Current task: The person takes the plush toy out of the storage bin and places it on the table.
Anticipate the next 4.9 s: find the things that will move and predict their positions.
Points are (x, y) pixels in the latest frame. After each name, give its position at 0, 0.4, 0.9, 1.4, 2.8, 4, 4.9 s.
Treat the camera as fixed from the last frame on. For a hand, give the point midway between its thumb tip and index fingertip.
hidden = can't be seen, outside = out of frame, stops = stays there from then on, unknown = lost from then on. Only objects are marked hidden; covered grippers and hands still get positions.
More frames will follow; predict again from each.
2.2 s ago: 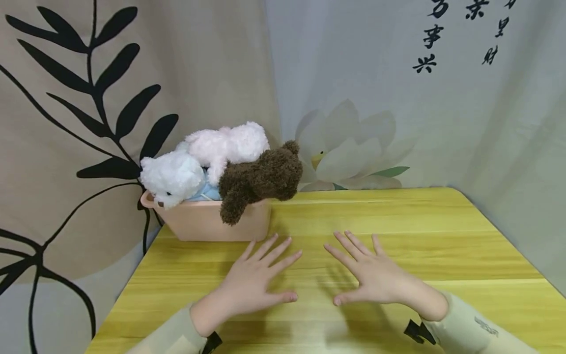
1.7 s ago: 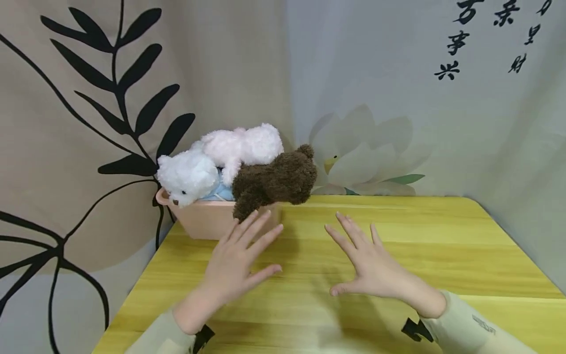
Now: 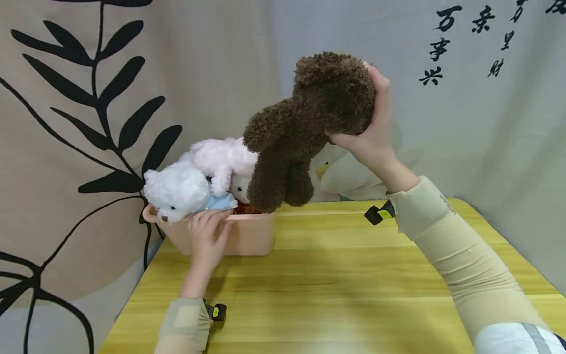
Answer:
dark brown teddy bear: (301, 128) (312, 188) (310, 193) (308, 192) stops
pale pink teddy bear: (221, 159) (221, 159) (221, 159) (221, 159) (222, 154) (363, 155) (369, 192)
right hand: (332, 105) (314, 155) (311, 170) (304, 168) (241, 148) (370, 114) (359, 161)

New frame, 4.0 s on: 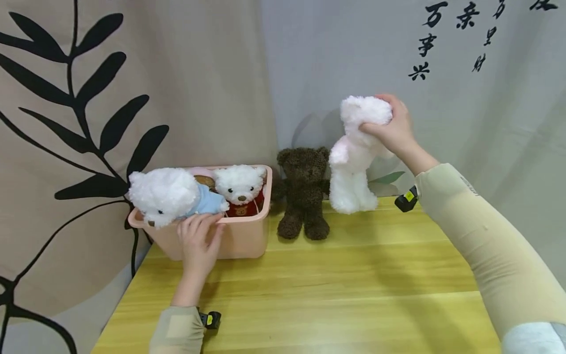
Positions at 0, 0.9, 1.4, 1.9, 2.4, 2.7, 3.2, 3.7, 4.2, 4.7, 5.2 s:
pale pink teddy bear: (357, 152) (362, 188) (360, 192) (363, 197) stops
white teddy bear in blue hoodie: (180, 198) (180, 198) (180, 198) (180, 198) (180, 198) (180, 198) (161, 192) (184, 199) (185, 199) (195, 190) (228, 137)
right hand: (362, 110) (350, 158) (350, 159) (350, 155) (303, 137) (200, 162) (140, 214) (166, 185) (168, 180) (179, 157) (222, 93)

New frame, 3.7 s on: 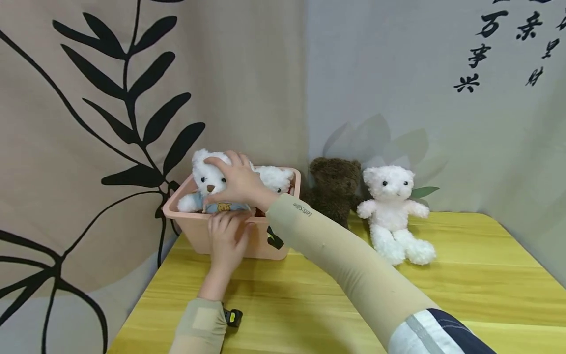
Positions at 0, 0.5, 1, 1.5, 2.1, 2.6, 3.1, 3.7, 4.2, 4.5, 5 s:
white teddy bear in blue hoodie: (215, 195) (215, 194) (226, 187) (263, 138) (386, 115) (454, 153) (487, 186) (467, 206) (464, 209) stops
right hand: (200, 180) (202, 175) (215, 154) (261, 95) (391, 65) (451, 105) (472, 150) (446, 175) (439, 179) (440, 179) (446, 177)

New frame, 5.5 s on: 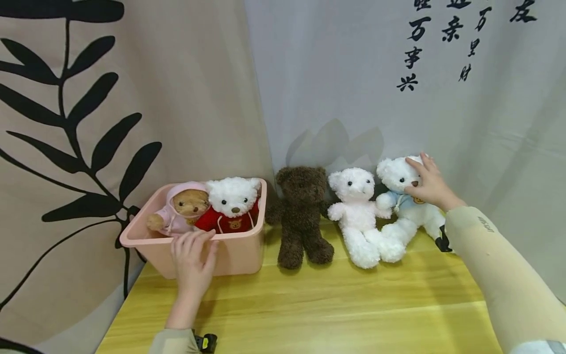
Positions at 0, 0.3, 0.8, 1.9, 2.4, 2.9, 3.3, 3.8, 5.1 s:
right hand: (401, 173) (401, 169) (354, 145) (221, 154) (219, 177) (220, 185) (217, 193) (222, 199) unknown

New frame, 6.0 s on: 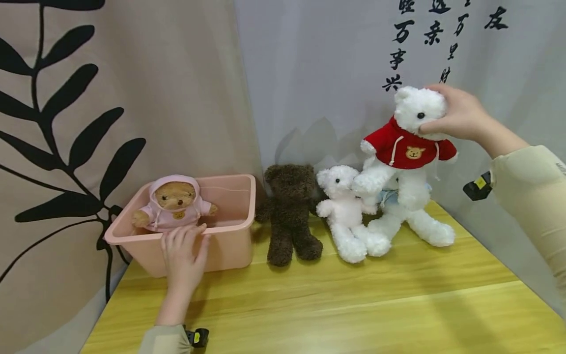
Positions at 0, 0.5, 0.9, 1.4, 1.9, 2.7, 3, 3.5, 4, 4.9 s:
white teddy bear in red hoodie: (411, 147) (374, 208) (338, 253) (332, 244) (332, 246) (322, 242) stops
right hand: (412, 109) (366, 168) (326, 211) (321, 208) (316, 208) (292, 155) (257, 156) (203, 150) (174, 146) (185, 153)

